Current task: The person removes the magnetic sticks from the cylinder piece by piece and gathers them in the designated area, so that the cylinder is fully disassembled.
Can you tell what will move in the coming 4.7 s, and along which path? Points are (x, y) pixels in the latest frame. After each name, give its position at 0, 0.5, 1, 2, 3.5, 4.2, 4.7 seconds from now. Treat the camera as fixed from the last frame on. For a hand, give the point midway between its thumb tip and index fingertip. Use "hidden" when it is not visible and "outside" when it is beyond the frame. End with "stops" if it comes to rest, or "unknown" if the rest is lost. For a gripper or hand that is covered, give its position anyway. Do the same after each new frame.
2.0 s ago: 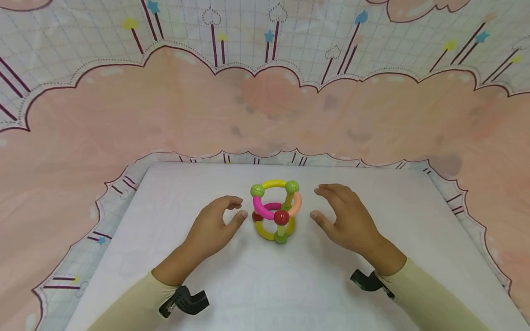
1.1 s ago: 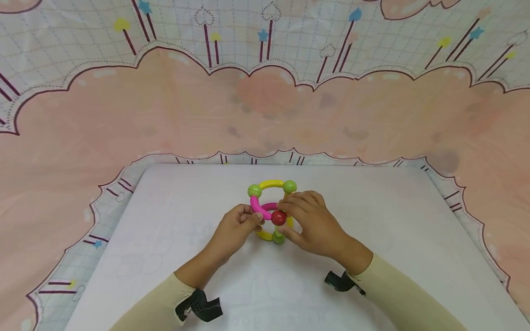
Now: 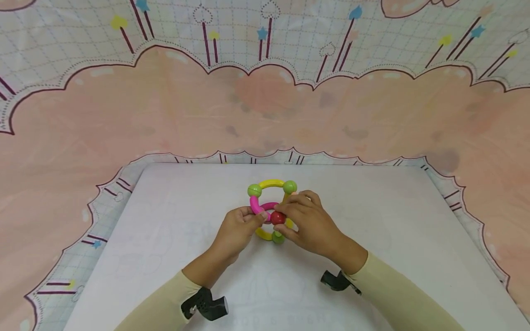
pink curved magnetic stick: (257, 208) (256, 207) (254, 206) (250, 207) (281, 221) stops
left hand: (260, 214) (259, 213) (258, 216) (249, 213) (254, 223) (252, 225) (251, 229)
right hand: (270, 220) (270, 221) (270, 220) (270, 221) (277, 232) (281, 232) (285, 229)

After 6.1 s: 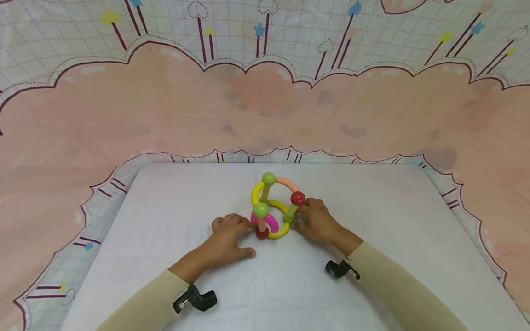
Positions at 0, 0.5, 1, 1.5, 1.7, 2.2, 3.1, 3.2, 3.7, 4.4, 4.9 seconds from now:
pink curved magnetic stick: (272, 222) (272, 222) (272, 222) (272, 222) (272, 222) (282, 220) (287, 218) (289, 218) (318, 214) (354, 213) (367, 215)
left hand: (251, 239) (256, 243) (250, 240) (259, 217) (267, 217) stops
right hand: (286, 219) (287, 215) (297, 212) (293, 223) (284, 224) (274, 224) (279, 220) (282, 220) (310, 211) (347, 207) (360, 208)

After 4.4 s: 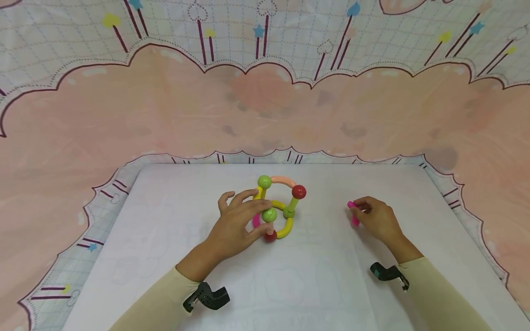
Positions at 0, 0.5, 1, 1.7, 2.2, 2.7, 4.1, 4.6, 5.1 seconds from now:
pink curved magnetic stick: (354, 213) (368, 215) (372, 217) stops
right hand: (347, 207) (361, 208) (364, 211) (368, 211) (368, 209) (368, 214) (269, 217) (260, 217) (260, 217)

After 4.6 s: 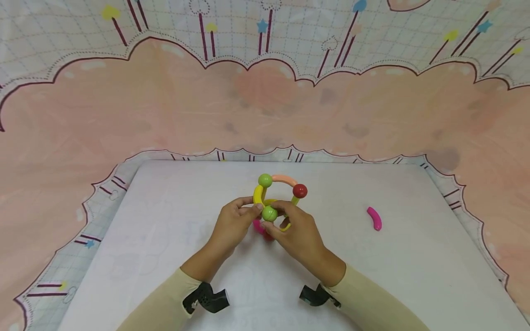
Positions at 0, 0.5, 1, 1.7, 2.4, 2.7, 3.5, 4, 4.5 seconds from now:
left hand: (255, 202) (254, 203) (250, 202) (244, 202) (239, 208) (255, 221) (266, 226) stops

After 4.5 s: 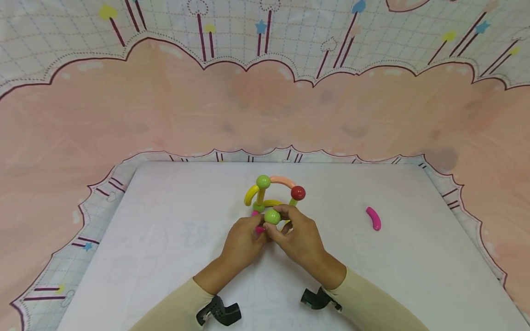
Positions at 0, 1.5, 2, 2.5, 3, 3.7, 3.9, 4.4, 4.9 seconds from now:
green magnetic ball: (272, 217) (274, 217) (273, 218) (275, 217) (299, 216) (328, 179) (323, 177) stops
right hand: (265, 219) (267, 219) (266, 219) (268, 218) (293, 212) (322, 179) (318, 178) stops

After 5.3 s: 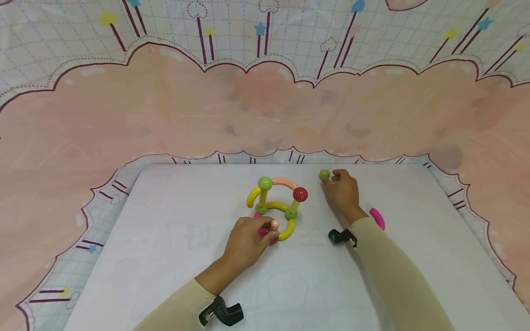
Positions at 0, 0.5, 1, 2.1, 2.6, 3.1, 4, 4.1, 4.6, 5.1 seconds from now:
peach straight magnetic stick: (274, 227) (274, 227) (274, 227) (274, 227) (272, 227) (281, 229) (287, 234) (287, 234) (293, 228) (300, 229)
left hand: (272, 229) (272, 230) (272, 229) (267, 240) stops
right hand: (323, 176) (325, 184) (320, 206) (272, 228) (266, 227) (277, 229) (288, 232) (288, 233) (296, 227) (304, 228)

